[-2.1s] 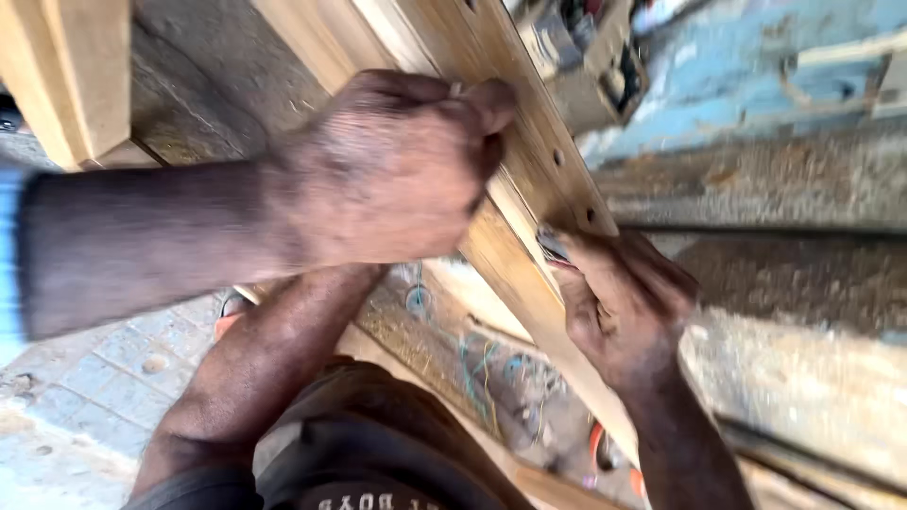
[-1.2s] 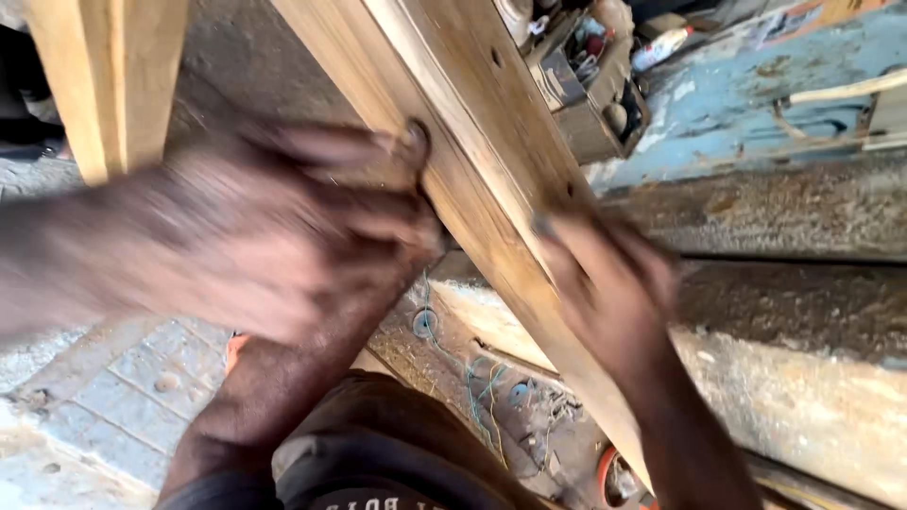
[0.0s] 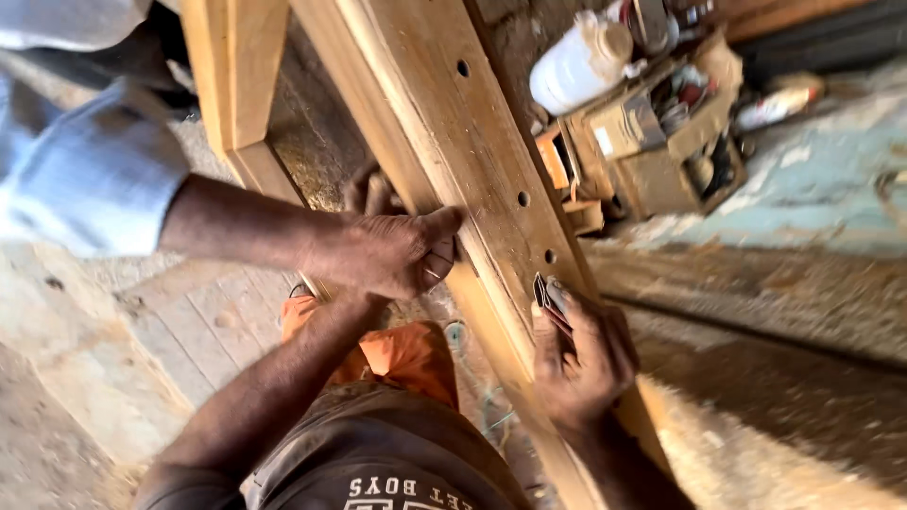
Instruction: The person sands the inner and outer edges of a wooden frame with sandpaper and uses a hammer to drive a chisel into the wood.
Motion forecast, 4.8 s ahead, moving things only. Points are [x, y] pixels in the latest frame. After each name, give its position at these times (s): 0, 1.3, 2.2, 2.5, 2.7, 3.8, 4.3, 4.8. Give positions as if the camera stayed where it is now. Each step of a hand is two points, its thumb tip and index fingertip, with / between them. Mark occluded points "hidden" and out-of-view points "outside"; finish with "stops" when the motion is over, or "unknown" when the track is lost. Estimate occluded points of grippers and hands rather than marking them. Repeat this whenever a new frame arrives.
folded sandpaper strip: [547, 299] [552, 189] [548, 193] [546, 189] [551, 194] [557, 189] [551, 182] [547, 199]
dark red sandpaper piece: hidden [359, 107] [357, 82] [337, 44] [351, 60] outside outside outside
left hand: [393, 187]/[418, 198] [389, 99]/[374, 122] [384, 72]/[333, 84] [362, 37]/[320, 45] [356, 28]/[318, 35] outside outside [335, 1]/[314, 9]
right hand: [540, 303]/[561, 286] [534, 196]/[545, 177] [526, 199]/[537, 177] [523, 200]/[536, 177] [522, 201]/[535, 178] [529, 194]/[543, 169] [525, 198]/[541, 178] [519, 201]/[539, 175]

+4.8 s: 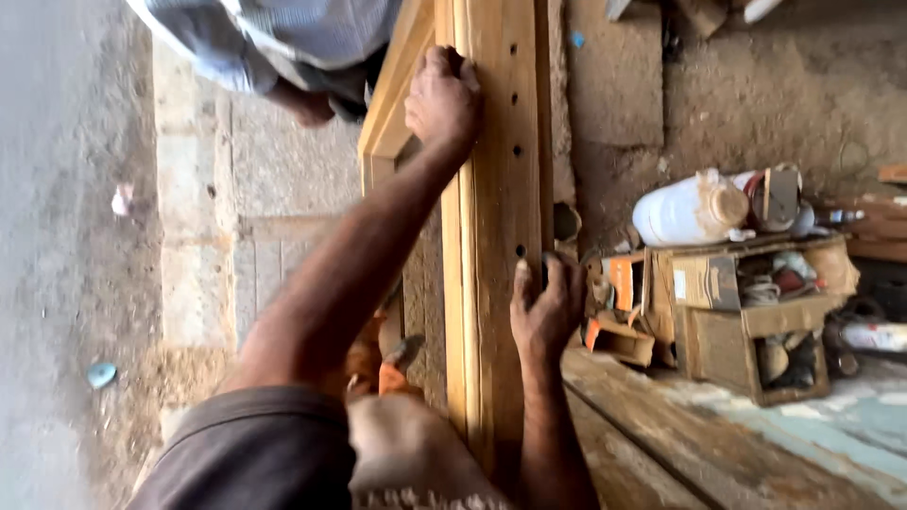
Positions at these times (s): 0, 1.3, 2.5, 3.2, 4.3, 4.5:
dark red sandpaper piece: [453, 61] [462, 136] [448, 231] [452, 159] [451, 70] [452, 90]
left hand: [466, 95]/[453, 94] [474, 145]/[458, 140] [467, 197]/[453, 170] [462, 130]/[453, 124] [465, 59]/[455, 58] [467, 110]/[456, 110]

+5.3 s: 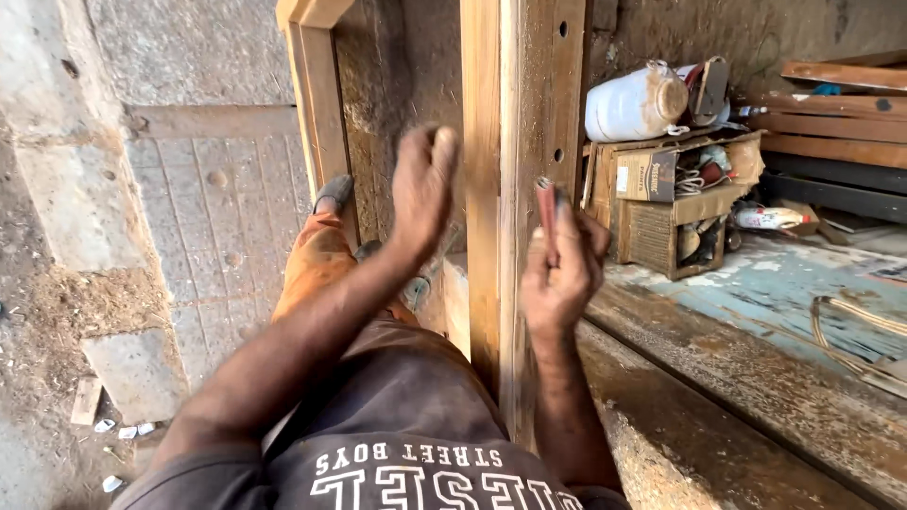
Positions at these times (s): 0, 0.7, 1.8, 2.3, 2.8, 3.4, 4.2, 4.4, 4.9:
folded sandpaper strip: [547, 210] [498, 158] [511, 71] [505, 49] [508, 45] [507, 33] [500, 189] [497, 150] [499, 264]
left hand: [451, 143]/[454, 142] [459, 94]/[512, 119] [460, 99]/[513, 119] [461, 97]/[508, 119] [464, 103]/[512, 130] [462, 96]/[515, 119] [461, 86]/[508, 111] [460, 89]/[510, 116] [457, 92]/[503, 109]
right hand: [541, 230]/[560, 203] [512, 199]/[513, 155] [516, 104]/[512, 76] [518, 86]/[511, 41] [524, 59]/[515, 16] [521, 93]/[509, 53] [523, 187]/[512, 152] [516, 196]/[515, 159] [517, 250]/[511, 220]

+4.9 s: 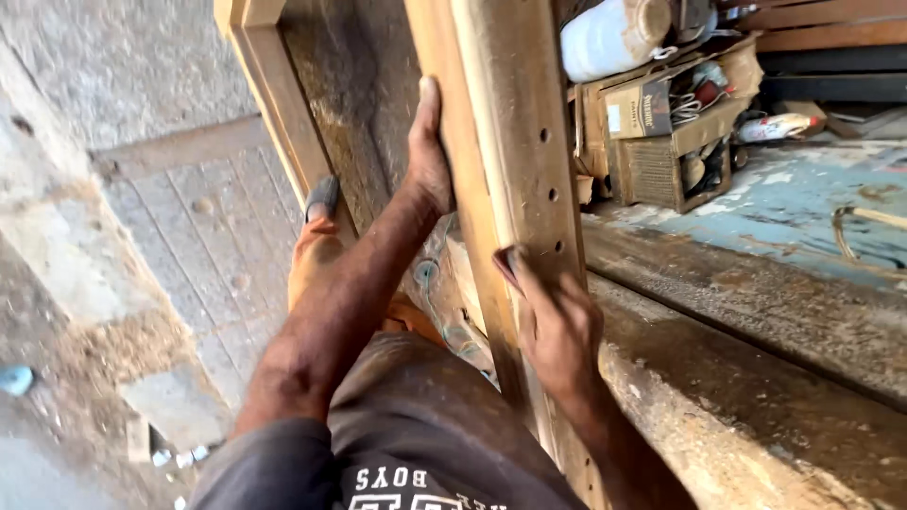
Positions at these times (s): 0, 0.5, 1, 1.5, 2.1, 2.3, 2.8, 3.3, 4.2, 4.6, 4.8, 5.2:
folded sandpaper strip: [507, 265] [495, 160] [482, 132] [470, 49] outside outside outside outside [469, 83] [592, 94] [575, 95] [573, 75]
dark red sandpaper piece: hidden hidden hidden hidden hidden hidden hidden hidden [436, 94] [426, 25] [446, 4] outside
left hand: [426, 80]/[480, 82] [429, 74]/[494, 86] [436, 73]/[497, 75] [437, 76]/[496, 81] [443, 83]/[499, 97] [446, 85]/[497, 95] [458, 103]/[511, 117] [451, 93]/[498, 102] [444, 88]/[464, 91] [439, 6]/[438, 9] outside/[425, 17] outside
right hand: [524, 245]/[512, 216] [524, 174]/[516, 143] [511, 142]/[499, 96] [499, 90]/[484, 32] outside outside outside outside [471, 120]/[485, 59] [552, 111]/[593, 75] [550, 108]/[571, 84] [548, 95]/[569, 73]

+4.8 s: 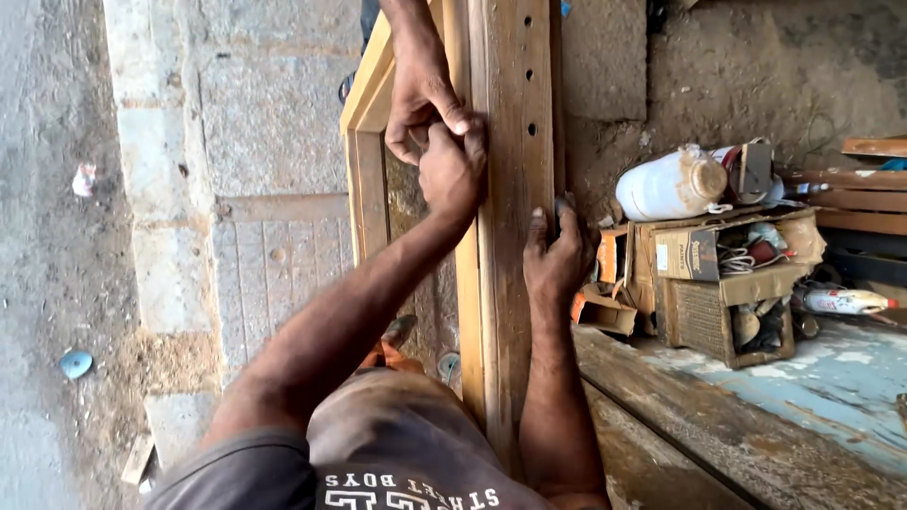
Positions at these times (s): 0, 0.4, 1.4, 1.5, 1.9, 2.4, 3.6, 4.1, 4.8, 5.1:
folded sandpaper strip: [561, 210] [560, 194] [572, 227] [574, 227] [579, 226] [582, 240] hidden hidden hidden hidden
dark red sandpaper piece: [475, 132] [464, 111] hidden hidden hidden [473, 61] hidden hidden hidden hidden
left hand: [476, 119]/[453, 136] [476, 114]/[446, 124] [475, 193]/[500, 142] [479, 143]/[496, 89] [433, 326]/[455, 298] [464, 305]/[494, 299] outside outside [533, 435]/[565, 404] [526, 427]/[553, 402]
right hand: [538, 215]/[560, 201] [537, 205]/[559, 193] [563, 230]/[569, 220] [567, 230]/[573, 220] [573, 228]/[576, 221] [575, 242]/[578, 236] [565, 491]/[566, 481] [557, 490]/[560, 479] outside [440, 505]/outside

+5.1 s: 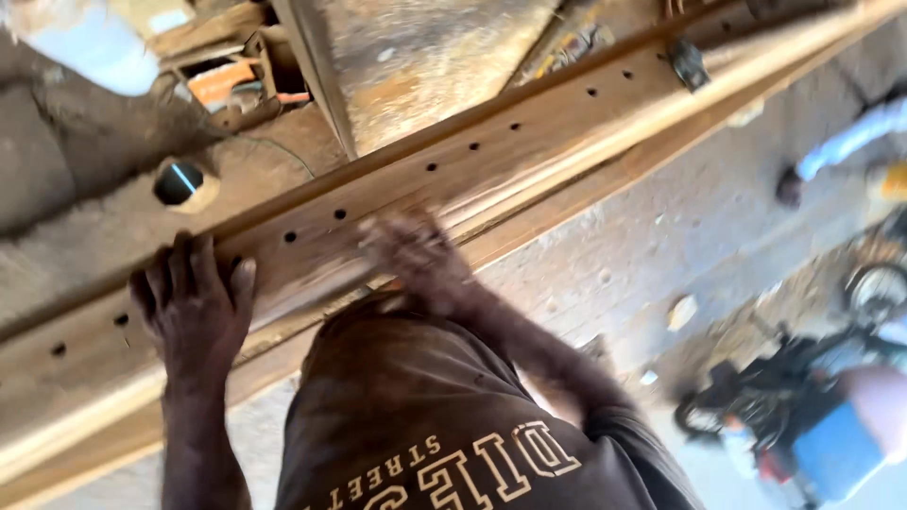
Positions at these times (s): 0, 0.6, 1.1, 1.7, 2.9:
left hand: [248, 263]/[205, 245] [243, 269]/[205, 239] [234, 269]/[200, 254] [184, 281]/[173, 273] [207, 247]/[180, 248]
right hand: [407, 281]/[400, 220] [453, 246]/[441, 211] [534, 204]/[551, 164] [540, 195]/[553, 165] [368, 283]/[328, 276]

